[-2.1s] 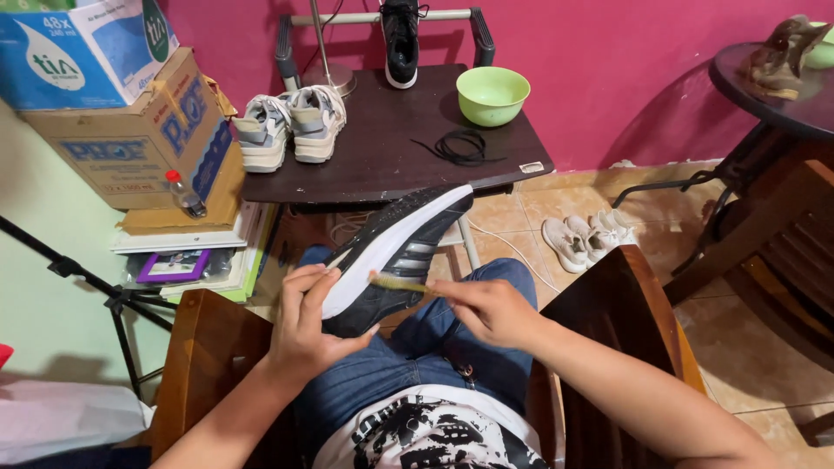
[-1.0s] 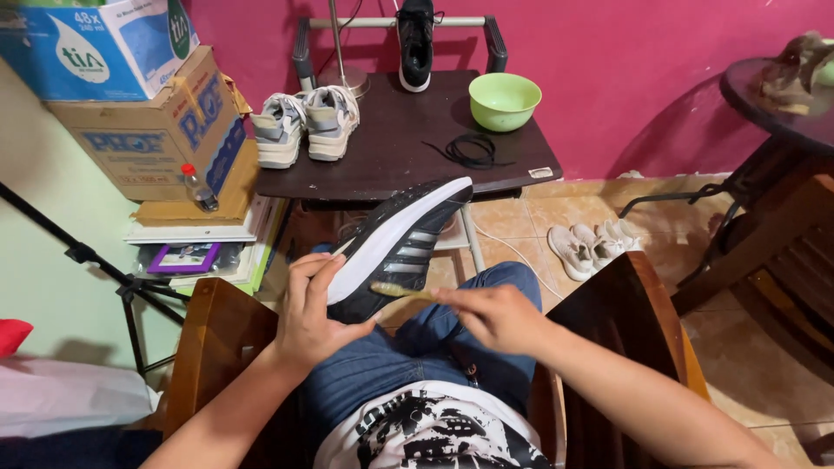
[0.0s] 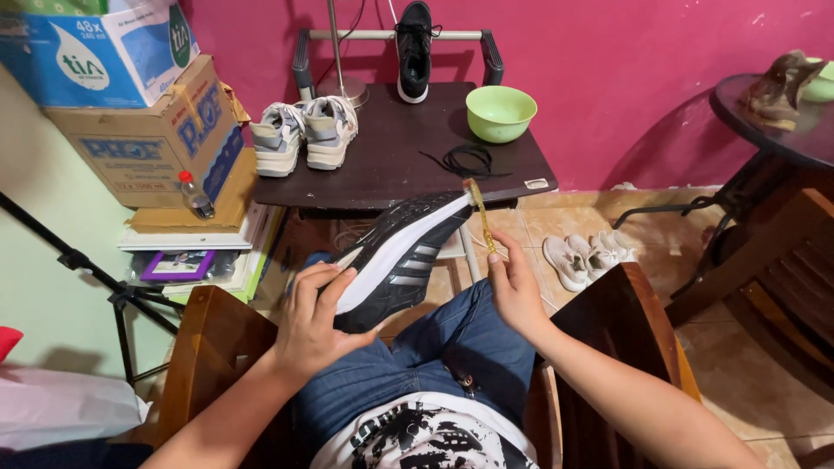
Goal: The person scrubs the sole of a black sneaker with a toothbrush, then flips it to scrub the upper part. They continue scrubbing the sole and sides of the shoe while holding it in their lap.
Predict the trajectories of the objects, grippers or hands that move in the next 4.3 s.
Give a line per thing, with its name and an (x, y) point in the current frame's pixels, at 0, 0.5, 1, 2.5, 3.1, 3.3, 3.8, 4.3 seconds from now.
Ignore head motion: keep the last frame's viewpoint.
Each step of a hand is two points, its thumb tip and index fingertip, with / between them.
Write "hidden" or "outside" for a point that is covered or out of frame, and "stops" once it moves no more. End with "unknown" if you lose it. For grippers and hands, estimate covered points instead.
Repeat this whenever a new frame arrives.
black sneaker with white sole and silver stripes: (395, 259) (396, 261) (397, 259) (400, 266) (410, 276) (406, 271) (393, 264) (388, 253)
yellow toothbrush: (483, 220) (455, 243) (437, 262) (444, 277) (432, 303) (468, 256) (448, 274) (428, 286)
left hand: (380, 316)/(353, 269) (378, 315)/(357, 268) (385, 310)/(361, 268) (384, 319)/(362, 271) (388, 327)/(375, 281) (386, 324)/(368, 275) (381, 314)/(352, 265) (376, 306)/(337, 258)
right hand: (491, 262)/(485, 235) (475, 278)/(466, 251) (468, 291)/(454, 266) (481, 278)/(456, 273) (471, 286)/(444, 287) (497, 263)/(473, 256) (481, 286)/(455, 277) (468, 292)/(445, 283)

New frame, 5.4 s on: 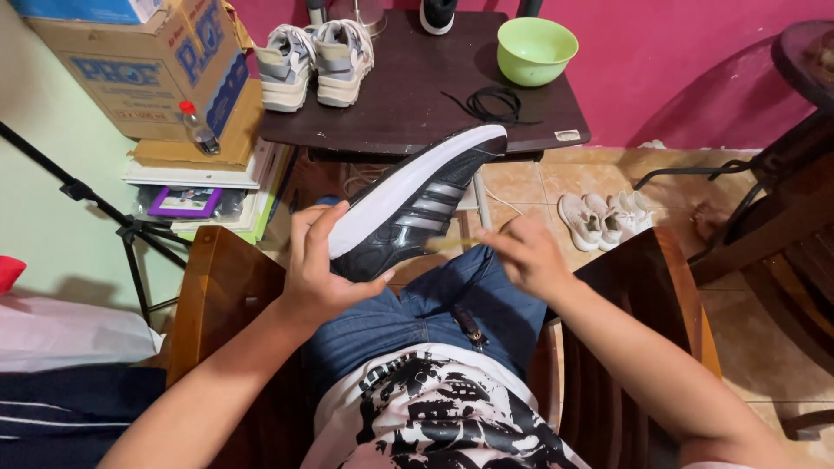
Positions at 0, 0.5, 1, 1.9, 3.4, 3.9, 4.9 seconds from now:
black sneaker with white sole and silver stripes: (408, 203) (418, 204) (414, 198) (417, 217) (424, 238) (425, 239) (418, 242)
yellow toothbrush: (469, 242) (474, 242) (473, 225) (439, 252) (449, 252) (456, 249) (443, 256)
left hand: (391, 264)/(343, 205) (392, 269)/(341, 199) (388, 265)/(340, 195) (400, 272)/(369, 214) (407, 291)/(396, 229) stops
right hand: (502, 240)/(480, 233) (507, 236)/(486, 228) (503, 239)/(483, 222) (485, 256)/(459, 242) (490, 248)/(463, 243) (493, 246)/(466, 241) (483, 256)/(457, 251)

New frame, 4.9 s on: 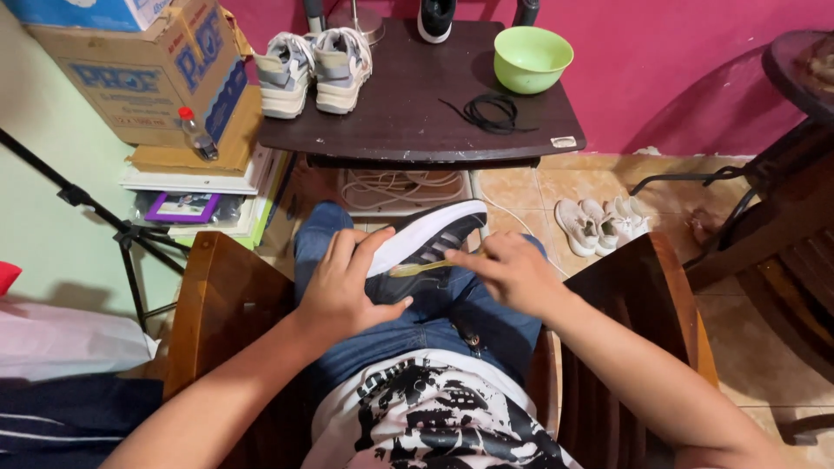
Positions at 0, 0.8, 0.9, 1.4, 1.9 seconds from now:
black sneaker with white sole and silver stripes: (416, 249) (401, 231) (405, 228) (406, 234) (437, 264)
yellow toothbrush: (440, 263) (465, 244) (443, 253) (443, 266) (456, 259)
left hand: (404, 296)/(392, 233) (393, 284)/(369, 219) (394, 284)/(371, 219) (397, 284)/(376, 220) (428, 297)/(398, 239)
right hand: (480, 262)/(454, 257) (496, 249)/(474, 242) (483, 256)/(459, 248) (469, 268)/(453, 259) (450, 297)/(474, 287)

